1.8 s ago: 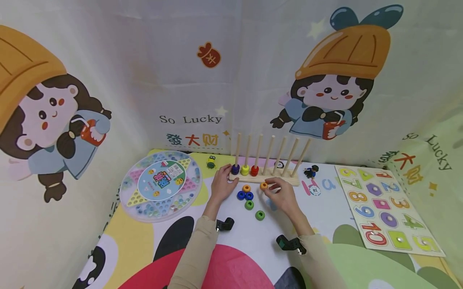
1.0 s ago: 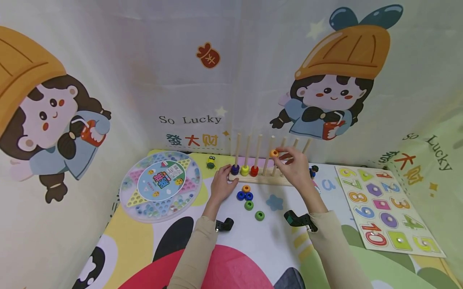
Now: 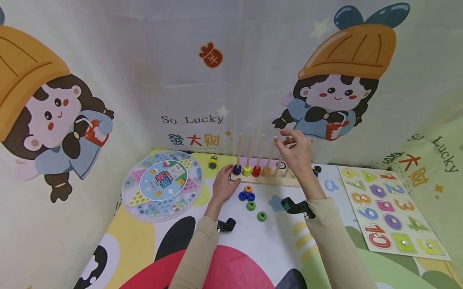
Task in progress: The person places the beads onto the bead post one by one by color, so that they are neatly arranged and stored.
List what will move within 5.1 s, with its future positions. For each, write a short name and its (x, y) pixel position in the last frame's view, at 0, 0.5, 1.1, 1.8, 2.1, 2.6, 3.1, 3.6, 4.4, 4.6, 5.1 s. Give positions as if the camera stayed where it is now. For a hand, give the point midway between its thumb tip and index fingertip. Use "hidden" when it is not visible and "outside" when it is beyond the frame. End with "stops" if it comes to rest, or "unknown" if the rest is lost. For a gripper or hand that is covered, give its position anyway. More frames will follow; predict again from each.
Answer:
orange bead: (248, 189) (248, 189) (248, 189) (250, 187) (253, 182) (263, 176) (271, 163) (278, 146) (266, 171) stops
right hand: (278, 136) (276, 159) (253, 180) (248, 188) (250, 183) (261, 177) (271, 164) (279, 145) (277, 132) (277, 135) (278, 159)

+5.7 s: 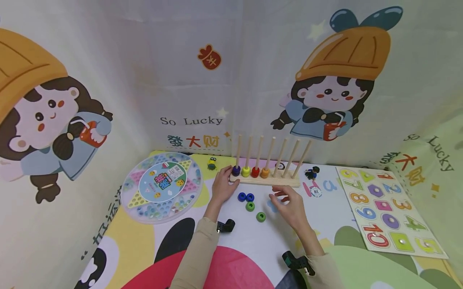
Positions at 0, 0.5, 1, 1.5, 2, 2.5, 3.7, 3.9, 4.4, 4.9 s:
green bead: (260, 217) (260, 217) (261, 217) (263, 208) (268, 188) (270, 173) (276, 138) (279, 136) (288, 136) (285, 142)
right hand: (271, 194) (264, 213) (260, 220) (263, 212) (269, 190) (270, 174) (277, 138) (280, 137) (289, 136) (287, 137)

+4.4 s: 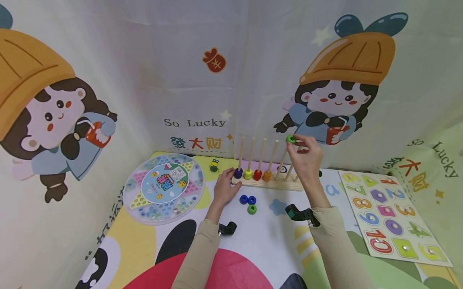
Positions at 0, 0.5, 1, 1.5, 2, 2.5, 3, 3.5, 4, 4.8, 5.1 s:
green bead: (291, 139) (288, 145) (276, 178) stops
green bead: (252, 210) (252, 210) (252, 210) (252, 210) (252, 210) (253, 208) (264, 202) (272, 197) (276, 191) (278, 180) (281, 175)
right hand: (292, 139) (291, 140) (293, 149) (275, 181) (254, 206) (252, 210) (264, 204) (273, 197) (276, 193) (279, 182) (281, 177)

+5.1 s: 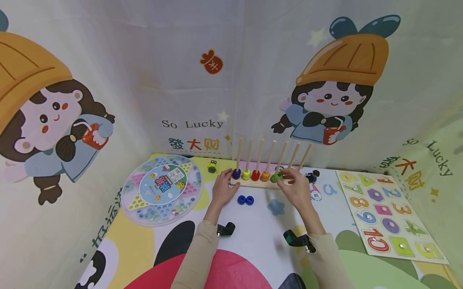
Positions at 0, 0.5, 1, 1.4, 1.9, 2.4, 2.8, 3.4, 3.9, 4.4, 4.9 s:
green bead: (279, 175) (285, 160) (289, 145) (288, 141) (276, 175) stops
blue bead: (250, 200) (250, 200) (250, 200) (250, 200) (250, 200) (250, 200) (250, 200) (250, 199) (264, 193) (276, 188) (283, 180)
right hand: (279, 177) (287, 161) (291, 145) (290, 140) (290, 142) (276, 173) (256, 194) (249, 201) (263, 195) (276, 189) (283, 181)

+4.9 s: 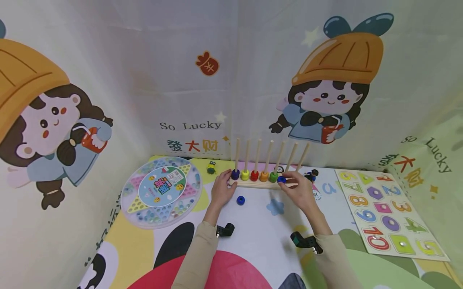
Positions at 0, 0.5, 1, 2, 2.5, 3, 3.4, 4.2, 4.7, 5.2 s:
blue bead: (281, 180) (286, 169) (293, 155) (298, 141) (283, 180) stops
blue bead: (240, 201) (240, 201) (240, 201) (240, 201) (240, 201) (240, 201) (240, 201) (242, 199) (248, 188) (260, 174)
right hand: (281, 180) (286, 169) (293, 156) (299, 140) (292, 148) (259, 179) (245, 198) (240, 201) (247, 189) (259, 175)

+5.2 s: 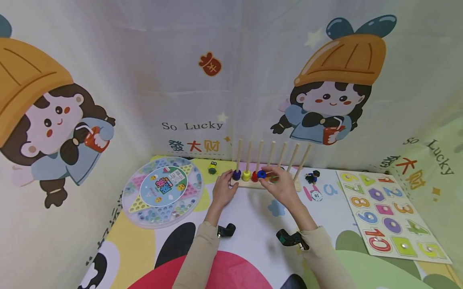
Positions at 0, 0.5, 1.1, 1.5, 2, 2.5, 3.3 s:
blue bead: (261, 174) (273, 166) (284, 159) (290, 153) (298, 145) (300, 142) (285, 177)
right hand: (261, 176) (272, 167) (283, 159) (290, 154) (299, 145) stops

